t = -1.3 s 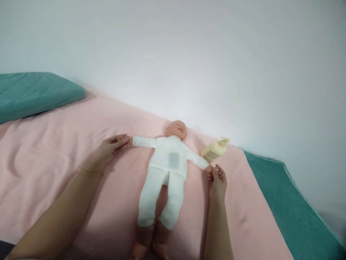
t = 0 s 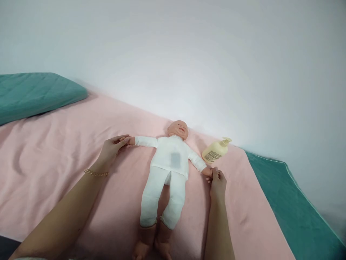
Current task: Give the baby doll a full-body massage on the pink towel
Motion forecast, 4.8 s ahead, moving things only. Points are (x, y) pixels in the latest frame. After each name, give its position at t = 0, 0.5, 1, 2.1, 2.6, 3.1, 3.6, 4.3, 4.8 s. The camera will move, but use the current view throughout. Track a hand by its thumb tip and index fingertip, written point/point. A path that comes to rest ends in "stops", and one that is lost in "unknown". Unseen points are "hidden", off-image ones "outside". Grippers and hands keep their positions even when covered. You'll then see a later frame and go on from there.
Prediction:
right hand: (214, 165)/(210, 171) (214, 166)/(213, 165) (214, 165)/(210, 169) (214, 164)/(214, 167) (217, 166)/(217, 166) (216, 165)/(217, 167) (219, 166)/(217, 168) (217, 165)/(216, 170) (218, 167)/(218, 167)

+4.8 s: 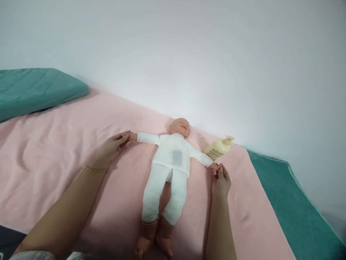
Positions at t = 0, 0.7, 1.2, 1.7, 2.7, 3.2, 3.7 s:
left hand: (129, 135)/(133, 133) (130, 135)/(132, 134) (129, 135)/(132, 133) (133, 138)/(133, 133) (137, 222)/(136, 190) unknown
right hand: (220, 165)/(220, 165) (218, 163)/(217, 166) (218, 165)/(217, 165) (214, 163)/(216, 163) (216, 164)/(217, 164) (221, 164)/(220, 164) (218, 160)/(222, 156)

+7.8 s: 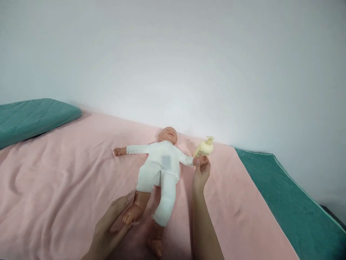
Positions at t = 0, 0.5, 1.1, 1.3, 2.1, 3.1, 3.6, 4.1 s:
left hand: (133, 210)/(131, 190) (151, 174)/(148, 160) (134, 219)/(132, 197) (128, 237)/(132, 220) unknown
right hand: (199, 159)/(203, 155) (172, 167)/(165, 161) (199, 159)/(204, 156) (203, 162)/(204, 161) (187, 162)/(191, 154) (200, 160)/(204, 160) (205, 163)/(202, 164) (179, 165)/(179, 157)

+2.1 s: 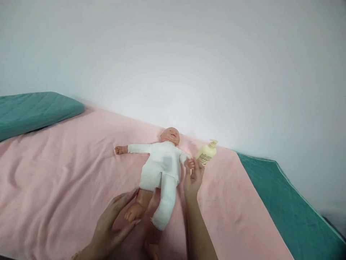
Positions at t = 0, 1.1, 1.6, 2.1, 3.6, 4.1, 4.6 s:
right hand: (189, 166)/(193, 157) (202, 164)/(206, 163) (207, 167)/(204, 168) (181, 168)/(182, 160) (208, 168)/(206, 169) (205, 166)/(207, 165) (172, 172)/(165, 164)

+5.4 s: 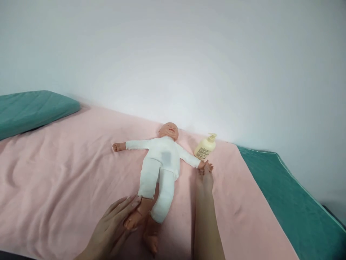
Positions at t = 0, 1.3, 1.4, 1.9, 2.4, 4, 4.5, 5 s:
left hand: (131, 221)/(137, 200) (143, 176)/(140, 161) (144, 173)/(142, 158) (136, 197)/(136, 177) (128, 234)/(132, 213) (109, 223)/(118, 203) (127, 140)/(126, 145) (125, 137)/(126, 137)
right hand: (206, 161)/(206, 161) (171, 166)/(164, 159) (172, 166)/(162, 160) (186, 161)/(188, 154) (207, 161)/(206, 163) (154, 240)/(157, 218) (150, 242)/(153, 229) (158, 245)/(157, 228)

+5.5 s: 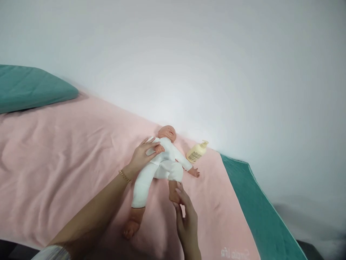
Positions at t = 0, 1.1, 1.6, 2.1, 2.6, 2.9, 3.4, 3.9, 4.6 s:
left hand: (159, 151)/(161, 145) (126, 137)/(127, 137) (124, 137)/(122, 138) (149, 143)/(146, 137) (159, 156)/(162, 154) (145, 140)/(143, 135) (123, 137)/(122, 140) (150, 143)/(148, 136) (152, 145)/(151, 138)
right hand: (177, 202)/(176, 188) (166, 230)/(169, 213) (157, 228)/(168, 211) (173, 200)/(180, 188) (171, 181)/(178, 167) (171, 199)/(180, 185) (161, 228)/(168, 212) (171, 215)/(178, 197) (173, 196)/(177, 180)

